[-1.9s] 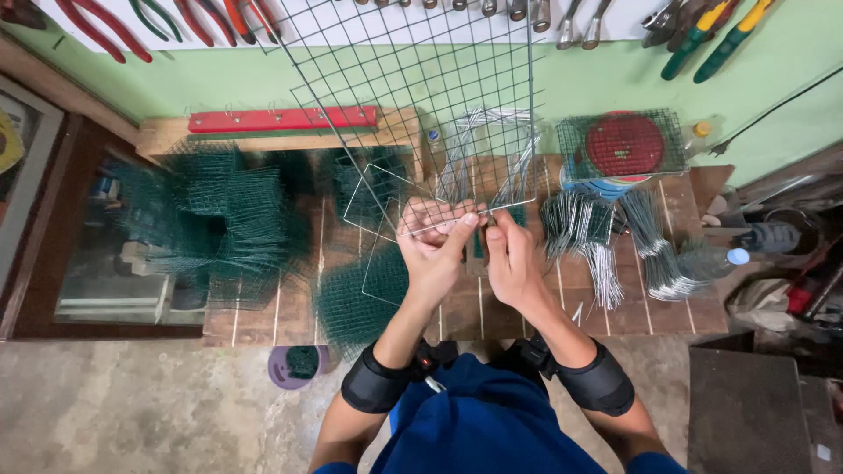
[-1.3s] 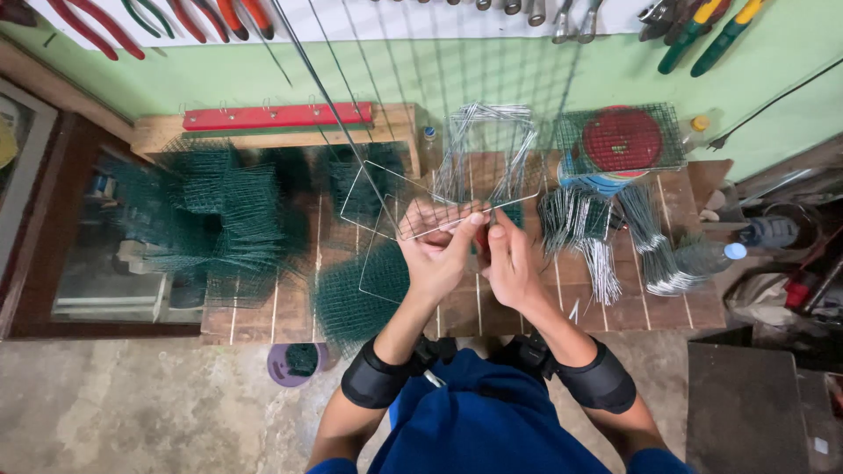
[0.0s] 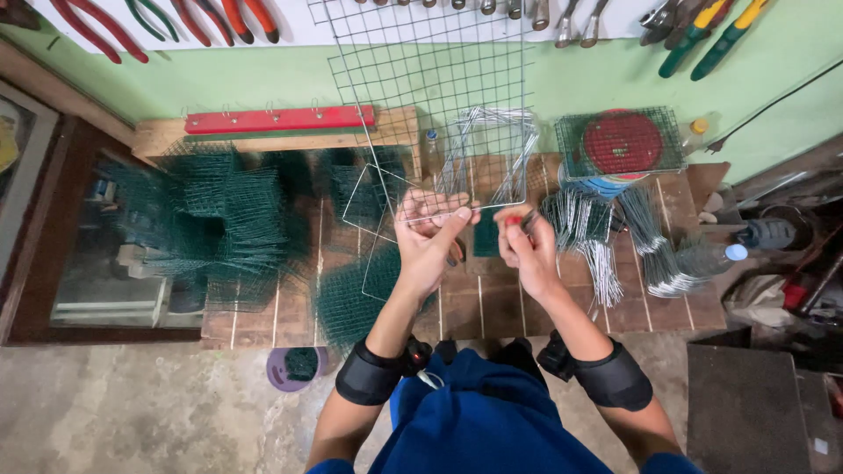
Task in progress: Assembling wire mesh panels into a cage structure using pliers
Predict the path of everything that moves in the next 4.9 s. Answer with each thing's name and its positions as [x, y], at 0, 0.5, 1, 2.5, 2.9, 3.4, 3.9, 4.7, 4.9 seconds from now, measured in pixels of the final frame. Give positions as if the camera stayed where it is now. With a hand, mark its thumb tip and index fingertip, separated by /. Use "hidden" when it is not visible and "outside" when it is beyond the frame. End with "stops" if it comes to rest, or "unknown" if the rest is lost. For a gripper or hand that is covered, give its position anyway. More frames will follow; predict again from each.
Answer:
green wire mesh panel with silver frame: [435, 103] [483, 100] [479, 102] [459, 103] [447, 100] [437, 98] [446, 97] [482, 108] [482, 100]
red-handled pliers: [516, 221] [553, 211] [550, 214] [472, 228] [471, 226] [468, 219] [468, 243] [493, 216] [496, 213]
left hand: [465, 213]/[444, 202] [441, 209]/[382, 161] [464, 226]/[459, 185] [457, 220]/[452, 188] [458, 218]/[453, 190] [457, 216]/[454, 191] [458, 216]/[460, 196] [468, 226]/[463, 191] [472, 226]/[468, 191]
right hand: [510, 225]/[499, 220] [537, 199]/[524, 208] [535, 202]/[523, 212] [474, 230]/[474, 237] [474, 225]/[471, 227] [474, 219]/[460, 221] [479, 219]/[468, 247] [487, 221]/[495, 202] [488, 217]/[497, 202]

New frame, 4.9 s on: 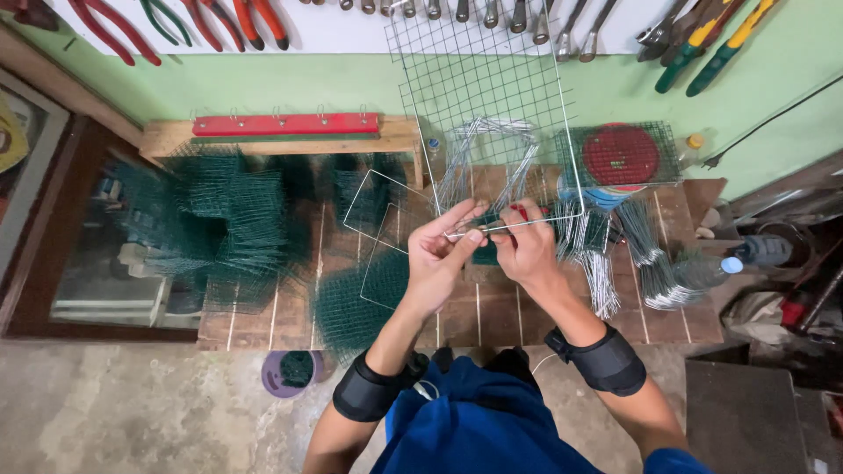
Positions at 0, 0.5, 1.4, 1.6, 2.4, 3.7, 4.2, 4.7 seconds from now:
green wire mesh panel with silver frame: [490, 112] [461, 98] [488, 99] [503, 103] [554, 106] [464, 125] [497, 151] [575, 175]
red-handled pliers: [501, 222] [491, 225] [565, 213] [567, 218] [575, 216] [485, 226] [497, 223] [495, 224]
left hand: [478, 235]/[473, 200] [478, 229]/[471, 199] [465, 223]/[466, 198] [472, 221]/[471, 192] [508, 205]/[499, 189] [447, 231]/[438, 220] [466, 239]/[453, 225] [506, 236]/[493, 217]
right hand: [493, 227]/[502, 212] [487, 226]/[484, 218] [555, 203]/[552, 194] [560, 200]/[558, 197] [595, 218]/[604, 189] [522, 232]/[514, 215] [544, 219]/[544, 210] [589, 240]/[588, 219]

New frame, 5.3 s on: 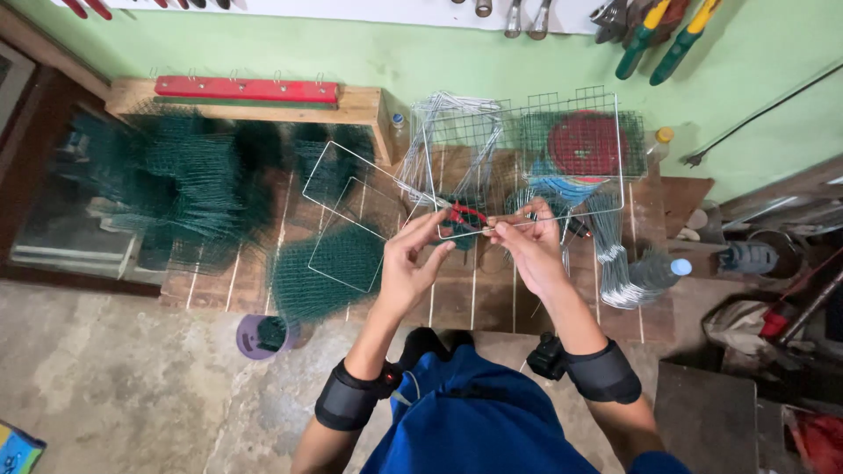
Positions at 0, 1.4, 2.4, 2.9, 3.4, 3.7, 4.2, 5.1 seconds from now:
green wire mesh panel with silver frame: [524, 165] [464, 161] [432, 164] [441, 173] [448, 179] [438, 172] [421, 168] [421, 150]
left hand: [451, 246]/[445, 210] [352, 220]/[350, 193] [336, 233]/[325, 226] [345, 228]/[329, 227] [345, 229]/[332, 221] [344, 233]/[339, 212] [344, 233]/[336, 189] [330, 222]/[333, 187]
right hand: [505, 226]/[521, 209] [412, 221]/[435, 208] [392, 225]/[417, 213] [394, 227]/[420, 217] [394, 232]/[420, 221] [390, 229]/[415, 219] [383, 225]/[407, 210] [379, 218]/[404, 204]

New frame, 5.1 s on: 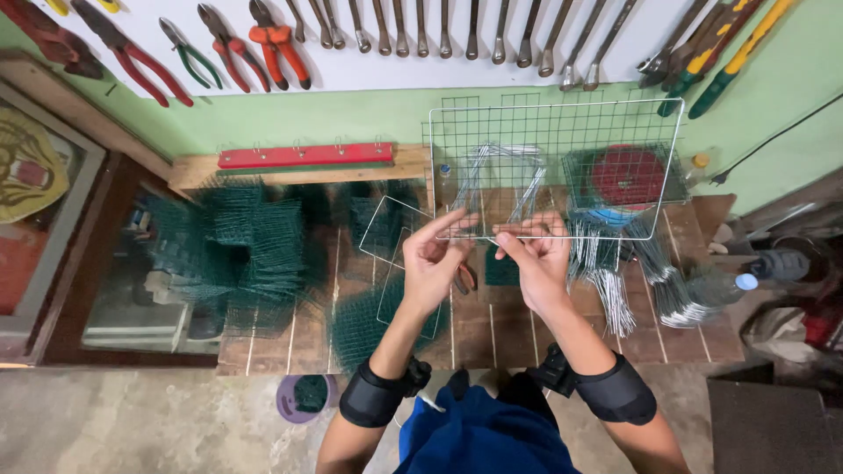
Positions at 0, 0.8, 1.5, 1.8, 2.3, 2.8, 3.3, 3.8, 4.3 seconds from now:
green wire mesh panel with silver frame: [551, 169] [552, 187] [523, 196] [530, 197] [539, 204] [544, 206] [563, 196] [592, 188] [601, 174]
left hand: [463, 241]/[464, 209] [465, 249]/[464, 226] [451, 256]/[449, 233] [463, 266]/[461, 234] [471, 257]/[468, 234] [474, 262]/[471, 237] [520, 265]/[513, 226] [541, 251]/[521, 215] [557, 244]/[541, 208]
right hand: [505, 236]/[528, 220] [507, 249]/[523, 232] [521, 250]/[520, 242] [527, 252]/[528, 243] [526, 257]/[528, 248] [530, 260]/[532, 251] [562, 247]/[563, 237] [580, 246]/[581, 236] [591, 234]/[592, 222]

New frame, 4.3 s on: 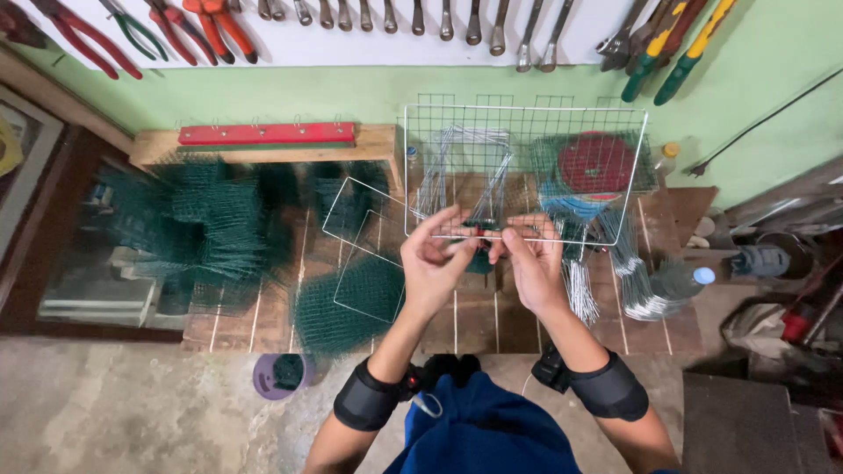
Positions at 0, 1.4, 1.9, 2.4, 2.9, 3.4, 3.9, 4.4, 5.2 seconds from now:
green wire mesh panel with silver frame: [519, 171] [522, 166] [515, 171] [537, 167] [544, 167] [534, 162] [526, 155] [535, 164] [519, 146]
left hand: [471, 244]/[457, 206] [481, 234]/[464, 197] [464, 232]/[450, 197] [482, 241]/[468, 200] [500, 234]/[486, 202] [489, 235]/[484, 221] [484, 230]/[480, 218] [494, 223]/[492, 223] [494, 220]/[489, 203]
right hand: [510, 234]/[514, 221] [507, 227]/[516, 214] [486, 247]/[505, 215] [504, 242]/[529, 213] [516, 229]/[536, 219] [510, 242]/[528, 229] [511, 232]/[518, 222] [515, 219]/[525, 212] [520, 217]/[526, 197]

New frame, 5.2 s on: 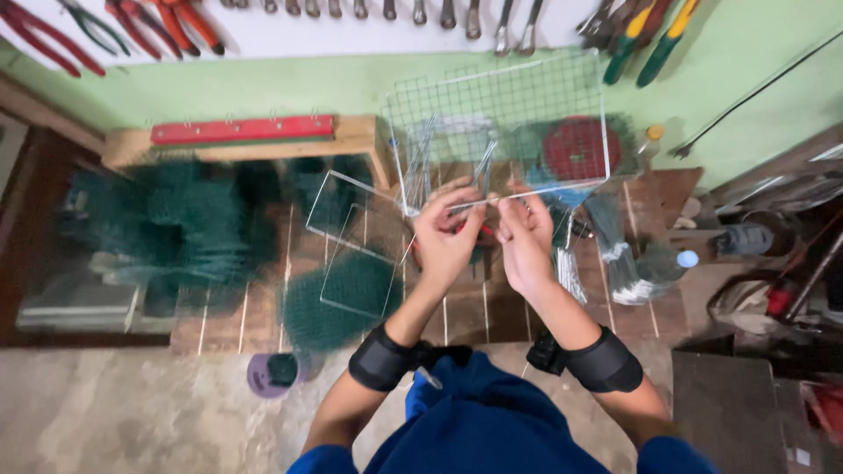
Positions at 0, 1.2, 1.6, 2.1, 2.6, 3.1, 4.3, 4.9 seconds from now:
green wire mesh panel with silver frame: [503, 132] [462, 136] [444, 129] [430, 157] [389, 154] [371, 150] [346, 160] [341, 166]
left hand: [480, 208]/[474, 191] [430, 204]/[416, 174] [416, 204]/[402, 174] [400, 220]/[389, 202] [369, 221]/[351, 203] [381, 233]/[366, 196] [371, 234]/[336, 197] [360, 237]/[328, 200]
right hand: [506, 204]/[511, 183] [472, 218]/[482, 198] [457, 213]/[487, 181] [441, 222]/[461, 211] [434, 216]/[440, 198] [434, 216]/[443, 201] [408, 228]/[415, 213] [402, 231]/[409, 218]

